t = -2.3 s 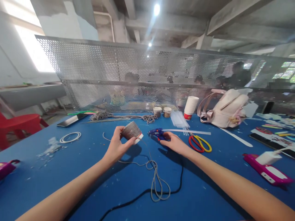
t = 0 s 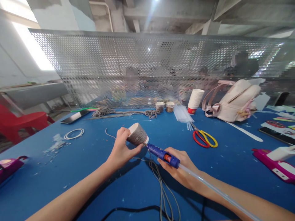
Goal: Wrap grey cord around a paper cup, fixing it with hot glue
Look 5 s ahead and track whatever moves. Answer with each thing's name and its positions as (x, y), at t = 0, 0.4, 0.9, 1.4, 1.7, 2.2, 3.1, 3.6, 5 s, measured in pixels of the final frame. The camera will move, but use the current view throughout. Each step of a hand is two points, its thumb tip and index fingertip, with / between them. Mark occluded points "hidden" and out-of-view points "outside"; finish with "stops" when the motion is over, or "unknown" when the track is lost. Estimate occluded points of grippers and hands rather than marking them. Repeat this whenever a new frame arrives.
cord-wrapped paper cup: (138, 134) (138, 135) (138, 136) (138, 137) (137, 137) (137, 138) (137, 136) (140, 136) (144, 145)
blue hot glue gun: (164, 155) (165, 155) (168, 150) (170, 145) (170, 144) (170, 145) (161, 129) (164, 131) (164, 131)
loose grey cord: (163, 187) (163, 187) (163, 187) (163, 187) (163, 187) (163, 187) (163, 187) (163, 187) (167, 182)
left hand: (141, 142)/(133, 140) (141, 143)/(133, 141) (141, 144)/(134, 141) (140, 145)/(135, 141) (140, 146)/(135, 140) (140, 147)/(135, 140) (140, 143)/(135, 138) (143, 145)/(135, 141) (148, 152)/(139, 150)
right hand: (161, 158)/(163, 161) (162, 158)/(165, 160) (163, 154)/(168, 158) (165, 152)/(172, 156) (165, 152)/(175, 158) (165, 151)/(175, 159) (158, 132)/(162, 136) (155, 151)/(157, 144) (150, 155)/(156, 156)

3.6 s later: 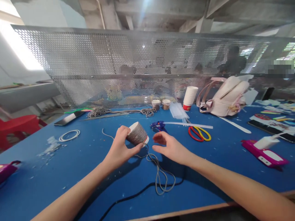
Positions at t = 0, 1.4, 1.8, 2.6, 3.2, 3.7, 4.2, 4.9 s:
cord-wrapped paper cup: (137, 134) (142, 143) (141, 143) (141, 144) (142, 143) (141, 144) (141, 146) (145, 144)
loose grey cord: (159, 173) (163, 177) (163, 177) (163, 176) (164, 173) (165, 172) (164, 173) (165, 178)
left hand: (141, 143)/(133, 140) (145, 150)/(137, 148) (145, 150)/(138, 147) (145, 149)/(138, 147) (145, 149)/(139, 146) (143, 148)/(139, 144) (133, 135)/(134, 145) (136, 138)/(140, 140)
right hand: (153, 148)/(155, 141) (148, 152)/(153, 153) (149, 151)/(153, 153) (150, 149)/(153, 151) (151, 147)/(155, 149) (151, 147)/(154, 149) (149, 148)/(152, 150) (147, 158)/(148, 136)

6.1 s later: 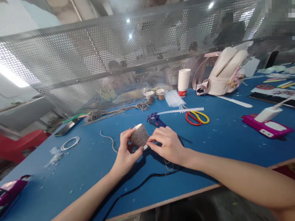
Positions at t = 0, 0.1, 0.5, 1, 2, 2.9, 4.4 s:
cord-wrapped paper cup: (139, 136) (139, 136) (139, 137) (137, 137) (130, 132) stops
blue hot glue gun: (156, 120) (156, 120) (156, 120) (156, 120) (156, 121) (158, 136) (157, 137)
loose grey cord: (168, 166) (168, 166) (169, 166) (168, 167) (156, 171) stops
left hand: (142, 146)/(136, 131) (143, 147)/(137, 131) (143, 145)/(135, 132) (142, 144)/(132, 131) (134, 137)/(124, 127) (133, 137)/(121, 126) (133, 139)/(123, 127)
right hand: (148, 141)/(150, 145) (148, 141)/(151, 144) (147, 143)/(151, 145) (148, 143)/(148, 146) (162, 124)/(163, 118) (154, 142)/(159, 144) (154, 143)/(160, 146)

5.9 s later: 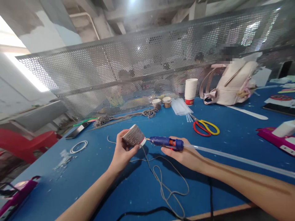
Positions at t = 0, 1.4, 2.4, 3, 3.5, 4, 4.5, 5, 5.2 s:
cord-wrapped paper cup: (134, 138) (140, 135) (144, 143) stops
blue hot glue gun: (167, 142) (162, 125) stops
loose grey cord: (164, 184) (158, 174) (165, 173) (165, 172) (166, 170) stops
left hand: (139, 144)/(129, 132) (146, 145)/(136, 130) (149, 152)/(141, 144) (150, 152)/(141, 147) (149, 151)/(141, 147) (148, 150)/(141, 146) (148, 153)/(139, 146) stops
right hand: (162, 149)/(168, 153) (148, 150)/(148, 142) (153, 150)/(155, 153) (152, 150)/(156, 152) (153, 148)/(156, 151) (154, 148)/(156, 150) (152, 149)/(156, 150) (152, 148)/(157, 153) (153, 147)/(158, 151)

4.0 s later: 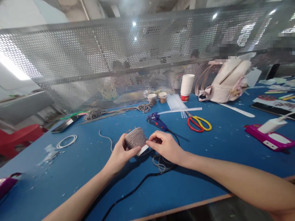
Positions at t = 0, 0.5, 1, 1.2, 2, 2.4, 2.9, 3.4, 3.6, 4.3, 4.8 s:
cord-wrapped paper cup: (136, 141) (136, 141) (136, 141) (136, 141) (136, 141) (140, 136) (140, 138) (136, 135) stops
loose grey cord: (159, 164) (158, 164) (159, 164) (160, 164) (158, 165) (158, 165) (158, 165) (145, 151) (142, 153) (151, 168) (151, 168)
left hand: (141, 146)/(134, 141) (141, 148)/(132, 141) (142, 149)/(132, 141) (143, 149)/(132, 141) (141, 149)/(133, 138) (141, 147)/(132, 129) (143, 149)/(136, 135) (139, 145)/(132, 137) (139, 145)/(132, 136) (139, 144)/(131, 141) (139, 144)/(132, 140)
right hand: (147, 143)/(149, 145) (146, 144)/(149, 145) (146, 143)/(150, 148) (147, 142)/(151, 146) (144, 143)/(147, 139) (145, 143)/(146, 134) (148, 140)/(146, 137) (149, 153)/(145, 158) (146, 165)/(143, 165) (167, 124)/(166, 122) (157, 123)/(155, 123)

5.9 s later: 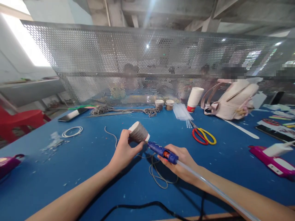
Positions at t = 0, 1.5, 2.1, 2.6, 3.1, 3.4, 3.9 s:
blue hot glue gun: (163, 152) (169, 144) (169, 144) (171, 140) (167, 146) (168, 147) (163, 127)
right hand: (161, 156)/(163, 157) (165, 148)/(171, 153) (165, 148)/(171, 153) (166, 144)/(172, 153) (162, 151)/(169, 157) (163, 151)/(169, 156) (162, 129)/(162, 129)

